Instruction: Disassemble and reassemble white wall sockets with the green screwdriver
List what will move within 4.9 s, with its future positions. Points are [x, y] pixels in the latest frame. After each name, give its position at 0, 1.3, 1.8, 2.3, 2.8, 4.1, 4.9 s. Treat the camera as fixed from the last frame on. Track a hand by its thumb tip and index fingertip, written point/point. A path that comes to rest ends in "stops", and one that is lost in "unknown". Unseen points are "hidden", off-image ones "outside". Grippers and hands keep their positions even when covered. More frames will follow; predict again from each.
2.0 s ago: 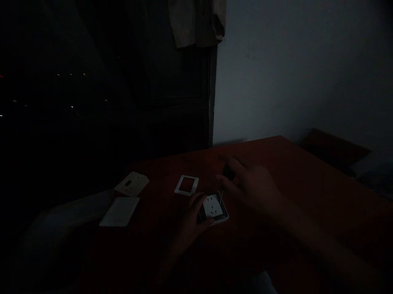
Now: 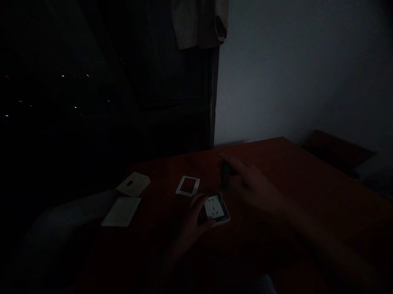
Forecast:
green screwdriver: [225, 178] [223, 178] [227, 179] [227, 178] [226, 178] [228, 178] [241, 178]
right hand: [226, 176]/[218, 155] [224, 178]/[216, 163] [221, 176]/[218, 160] [220, 174]/[220, 158] [219, 175]/[221, 163] [223, 178]/[222, 162] [237, 171]/[239, 163]

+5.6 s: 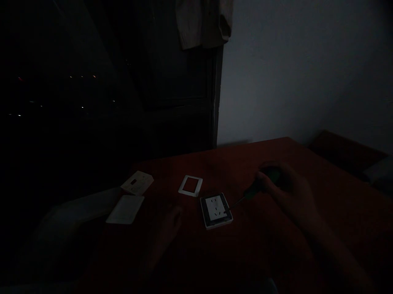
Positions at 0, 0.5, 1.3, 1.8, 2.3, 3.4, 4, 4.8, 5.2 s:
green screwdriver: [257, 186] [254, 186] [238, 188] [224, 187] [220, 188] [221, 190] [214, 189] [211, 184] [211, 184]
left hand: [178, 216]/[184, 215] [204, 208]/[209, 206] [203, 211]/[208, 207] [204, 213]/[209, 209] [205, 212]/[209, 209] [205, 212]/[209, 210] [205, 212]/[208, 209] [202, 211]/[205, 204] [214, 226]/[207, 195]
right hand: [257, 174]/[260, 170] [255, 175]/[257, 171] [238, 176]/[241, 169] [223, 176]/[225, 168] [215, 184]/[217, 175] [218, 187]/[219, 177] [203, 189]/[208, 180] [209, 184]/[205, 167] [207, 185]/[202, 167]

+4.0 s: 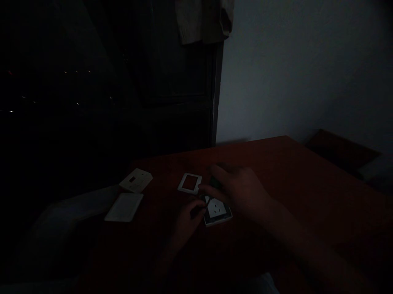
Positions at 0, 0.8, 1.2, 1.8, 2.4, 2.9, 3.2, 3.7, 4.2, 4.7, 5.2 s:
green screwdriver: [214, 187] [211, 181] [211, 182] [211, 181] [212, 181] [211, 181] [212, 181] [210, 181] [207, 179] stops
left hand: [204, 209]/[207, 206] [201, 208]/[204, 202] [213, 223]/[207, 193] stops
right hand: [203, 187]/[208, 178] [209, 181]/[205, 165] [207, 182]/[202, 165] [209, 179]/[203, 159] [209, 178]/[204, 162] [211, 179]/[203, 159] [210, 178]/[205, 160] [211, 180]/[202, 159] [207, 178]/[200, 158] [204, 178]/[201, 159] [203, 179]/[199, 158]

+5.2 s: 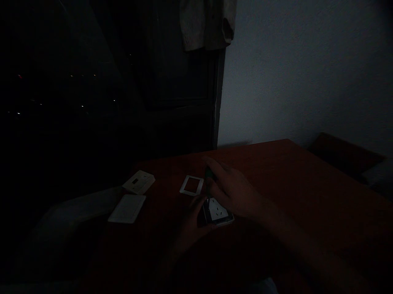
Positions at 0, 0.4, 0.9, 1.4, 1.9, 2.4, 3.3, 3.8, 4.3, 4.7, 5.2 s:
right hand: [206, 182]/[201, 161] [206, 184]/[198, 164] [209, 183]/[200, 160] [206, 181]/[201, 165] [210, 182]/[203, 164] [213, 184]/[203, 160] [206, 185]/[201, 165] [205, 185]/[201, 166] [204, 185]/[201, 166] [208, 187]/[202, 170] [202, 186]/[213, 178]

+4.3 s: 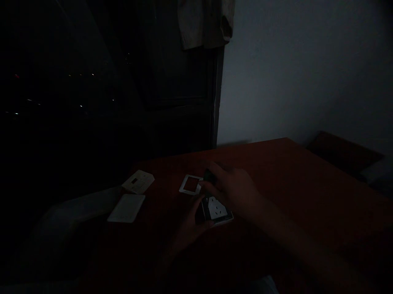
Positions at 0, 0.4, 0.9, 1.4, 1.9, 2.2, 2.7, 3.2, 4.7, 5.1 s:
green screwdriver: [209, 182] [209, 182] [212, 183] [235, 179] [236, 194] [235, 196] [234, 198] [233, 199] [231, 202] [234, 204]
white socket cover frame: [191, 185] [191, 185] [191, 185] [193, 185] [186, 187] [204, 194] [218, 206] stops
left hand: [212, 222]/[206, 194] [212, 222]/[205, 195] [213, 222]/[207, 193] [192, 200]/[196, 191] [188, 197]/[193, 196] [204, 208]/[210, 205] [219, 223]/[224, 212] [214, 223]/[214, 197] [214, 224]/[209, 195] [211, 228]/[208, 195]
right hand: [203, 183]/[200, 165] [207, 185]/[201, 169] [201, 185]/[212, 176] [249, 180]/[246, 180] [238, 198]/[233, 197] [235, 203]/[231, 201] [232, 203]/[229, 204] [228, 205]/[227, 206] [229, 206]/[225, 203] [230, 209]/[230, 213]

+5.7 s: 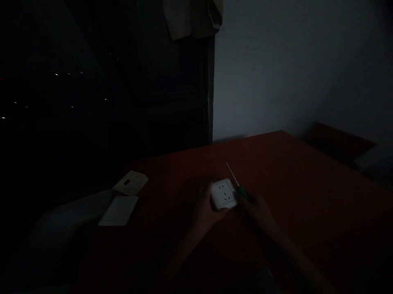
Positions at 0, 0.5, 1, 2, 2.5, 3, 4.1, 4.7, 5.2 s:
green screwdriver: [241, 189] [260, 166] [266, 166] [212, 197] [212, 197] [213, 197] [221, 195] [222, 194] [223, 192]
white five-hole wall socket: [224, 194] [244, 173] stops
white socket cover frame: [224, 194] [244, 172] stops
white socket back box: [131, 183] [131, 183] [131, 183] [131, 183] [137, 180] [143, 177] [204, 200] stops
left hand: [225, 210]/[214, 182] [250, 185]/[235, 163] [240, 185]/[232, 165] [202, 205]/[206, 198] unknown
right hand: [236, 193]/[237, 202] [253, 172]/[255, 177] [257, 171]/[256, 170] [212, 203]/[208, 197] [213, 204]/[208, 196] [212, 203]/[209, 196] [221, 202]/[217, 193] [221, 202]/[218, 192] [224, 201]/[221, 192]

